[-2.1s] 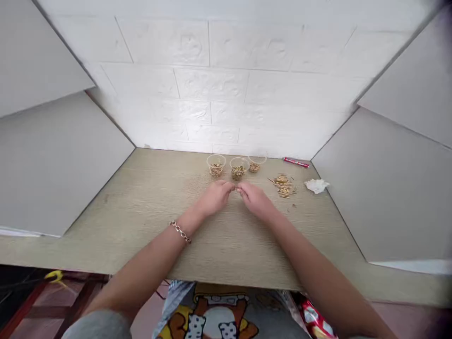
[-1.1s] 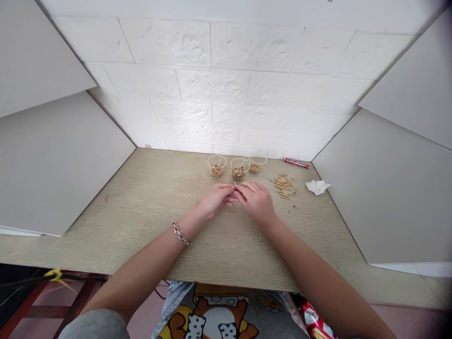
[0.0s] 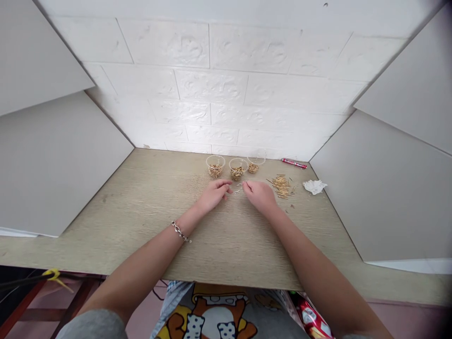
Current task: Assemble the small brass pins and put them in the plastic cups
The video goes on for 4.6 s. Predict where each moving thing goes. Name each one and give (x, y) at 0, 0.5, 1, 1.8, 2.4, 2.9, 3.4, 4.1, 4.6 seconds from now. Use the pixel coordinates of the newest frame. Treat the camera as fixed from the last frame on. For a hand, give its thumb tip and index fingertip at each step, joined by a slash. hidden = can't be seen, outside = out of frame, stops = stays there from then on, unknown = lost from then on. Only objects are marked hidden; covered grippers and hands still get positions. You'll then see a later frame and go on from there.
left hand: (230, 186)/(233, 183) (231, 188)/(235, 187) (238, 192)/(240, 199) (235, 189)/(239, 193) (237, 191)/(239, 197) (238, 194)/(242, 193) (238, 191)/(240, 197) (236, 191)/(239, 189) (236, 192)/(240, 190)

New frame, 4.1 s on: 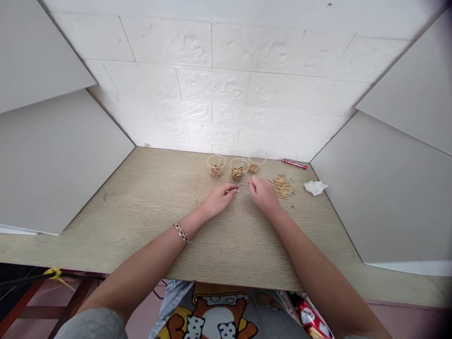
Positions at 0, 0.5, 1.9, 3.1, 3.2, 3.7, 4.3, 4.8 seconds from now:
left hand: (238, 191)/(241, 188) (238, 192)/(242, 190) (238, 193)/(242, 191) (238, 194)/(242, 200) (238, 194)/(242, 202) (239, 197)/(243, 203) (239, 198)/(243, 197) (239, 199)/(243, 189)
right hand: (250, 185)/(250, 191) (246, 184)/(247, 192) (245, 183)/(246, 194) (240, 187)/(239, 196) (240, 186)/(239, 197) (239, 185)/(239, 198) (248, 181)/(251, 190) (251, 180)/(253, 189)

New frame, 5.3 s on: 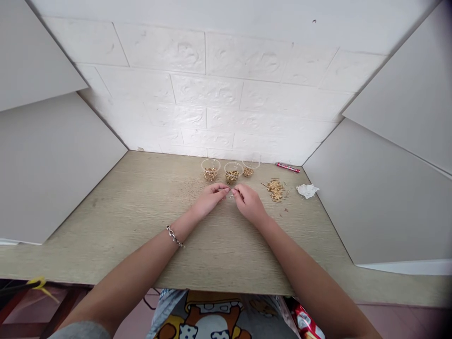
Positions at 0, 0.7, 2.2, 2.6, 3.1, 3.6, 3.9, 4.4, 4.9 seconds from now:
right hand: (235, 191)/(232, 194) (234, 193)/(230, 190) (243, 189)/(243, 197) (240, 194)/(240, 201) (232, 197)/(230, 201) stops

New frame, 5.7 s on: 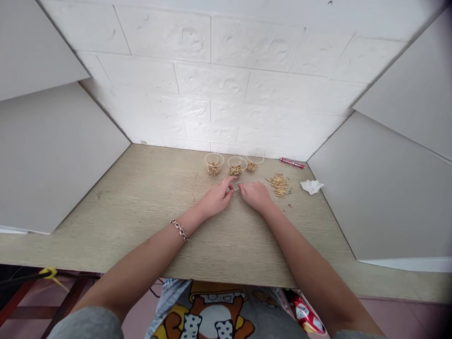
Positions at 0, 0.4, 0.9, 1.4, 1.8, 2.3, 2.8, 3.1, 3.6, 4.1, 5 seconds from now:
small brass pin: (237, 187) (237, 188) (238, 189) (237, 189) (234, 187) (255, 154) hidden hidden hidden hidden hidden
small brass pin: hidden hidden hidden hidden hidden hidden hidden (252, 155) (235, 186) (236, 187) (237, 190)
left hand: (232, 193)/(237, 180) (233, 194)/(240, 184) (235, 193)/(236, 192) (234, 191)/(236, 193) (232, 188)/(234, 187) (234, 189)/(236, 190) (234, 192)/(237, 191) (234, 191)/(236, 191) (234, 186)/(235, 185) (236, 188)/(238, 186) (236, 189)/(235, 188)
right hand: (241, 184)/(245, 192) (241, 184)/(245, 192) (241, 180)/(246, 194) (239, 184)/(244, 195) (234, 188)/(233, 191) (257, 153)/(256, 155) (252, 168)/(253, 165) (254, 154)/(252, 156) (239, 188)/(239, 187) (239, 187)/(235, 187) (242, 190)/(238, 191)

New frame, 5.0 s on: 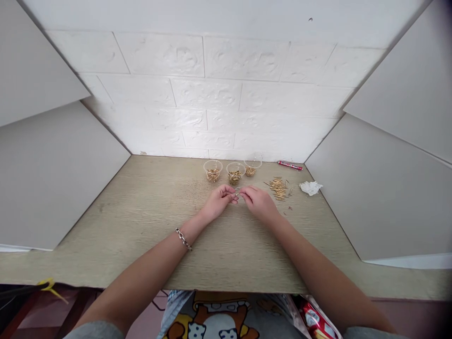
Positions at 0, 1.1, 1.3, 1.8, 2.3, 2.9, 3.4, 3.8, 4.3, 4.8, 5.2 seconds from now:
left hand: (237, 195)/(235, 193) (234, 198)/(233, 198) (235, 198)/(237, 188) (236, 194)/(233, 180) (236, 193)/(236, 201) (237, 195)/(237, 200) (237, 196)/(237, 201) stops

